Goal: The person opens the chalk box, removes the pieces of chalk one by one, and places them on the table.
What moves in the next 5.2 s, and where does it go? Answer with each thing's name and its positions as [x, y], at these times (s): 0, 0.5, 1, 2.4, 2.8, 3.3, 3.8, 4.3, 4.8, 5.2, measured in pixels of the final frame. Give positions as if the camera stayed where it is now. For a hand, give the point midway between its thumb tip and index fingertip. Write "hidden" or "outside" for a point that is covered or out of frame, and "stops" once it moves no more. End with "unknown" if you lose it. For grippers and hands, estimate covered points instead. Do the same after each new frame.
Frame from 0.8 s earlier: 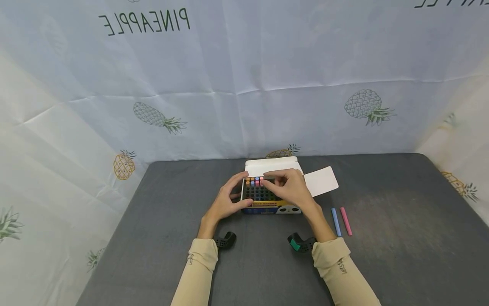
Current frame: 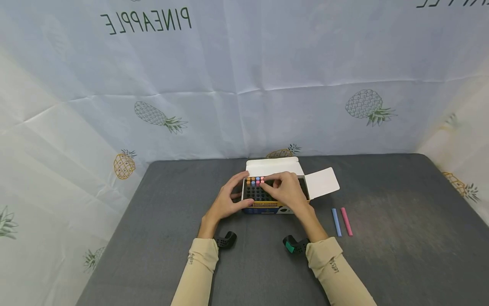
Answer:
salmon pink chalk stick: [263, 182] [263, 182] [263, 180] [262, 178] [265, 184] [269, 194] [277, 209] [298, 218] [322, 218] [340, 215]
right hand: [261, 184] [261, 183] [260, 179] [261, 176] [262, 182] [268, 195] [277, 212] [298, 220] [325, 219] [343, 217]

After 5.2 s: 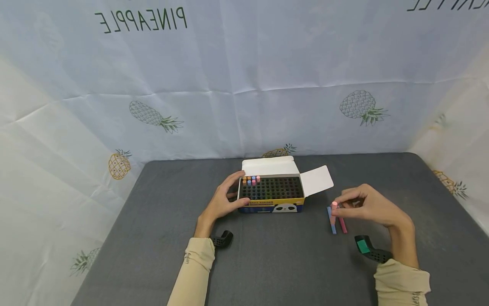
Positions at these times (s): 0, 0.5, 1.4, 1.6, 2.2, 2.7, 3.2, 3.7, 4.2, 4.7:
salmon pink chalk stick: [334, 213] [352, 215] stops
right hand: [337, 215] [353, 211] [352, 214] [353, 215] [350, 212] [351, 203] [352, 187] [336, 177] [301, 175] [278, 175]

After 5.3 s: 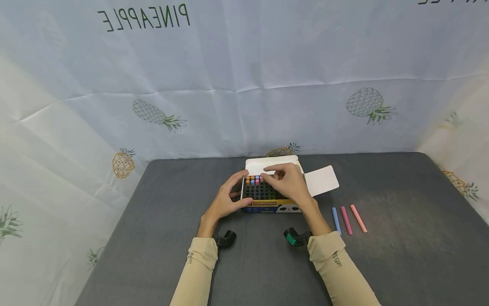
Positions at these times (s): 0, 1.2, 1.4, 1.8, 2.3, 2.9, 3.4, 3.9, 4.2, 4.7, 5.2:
light pink chalk stick: [262, 177] [262, 177] [262, 177] [261, 174] [261, 174] [261, 172] [263, 176] [266, 186] [269, 195] [279, 208] [289, 210]
right hand: [262, 174] [261, 179] [261, 178] [261, 175] [260, 175] [259, 170] [262, 172] [265, 183] [268, 193] [278, 208] [289, 212]

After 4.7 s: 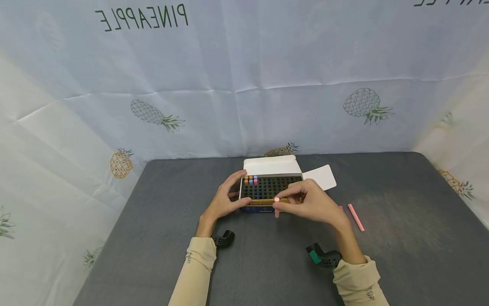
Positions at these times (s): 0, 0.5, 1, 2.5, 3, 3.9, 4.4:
light pink chalk stick: [277, 207] [287, 209] [302, 211] [371, 212] [369, 213] stops
right hand: [276, 208] [287, 212] [304, 211] [372, 206] [371, 206] [364, 206] [363, 206]

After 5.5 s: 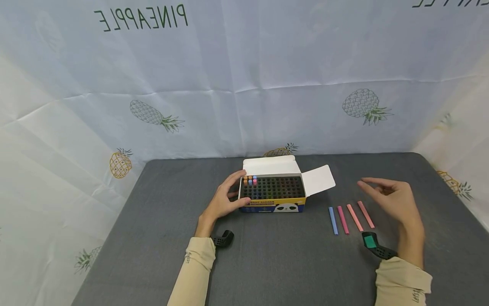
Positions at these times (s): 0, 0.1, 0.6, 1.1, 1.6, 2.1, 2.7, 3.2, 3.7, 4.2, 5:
right hand: [363, 186] [360, 183] [344, 177] [323, 176] [311, 179] [298, 180] [279, 182] [263, 182] [254, 183] [254, 182] [251, 177]

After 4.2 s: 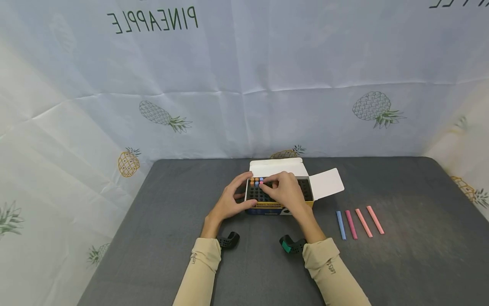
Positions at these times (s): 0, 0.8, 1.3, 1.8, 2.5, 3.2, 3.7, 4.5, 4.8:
dark pink chalk stick: [261, 183] [261, 178] [261, 177] [263, 182] [268, 193] [283, 203] [294, 207] [315, 210] [329, 210]
right hand: [261, 184] [258, 179] [258, 178] [261, 181] [267, 192] [283, 206] [295, 207] [318, 211] [333, 212]

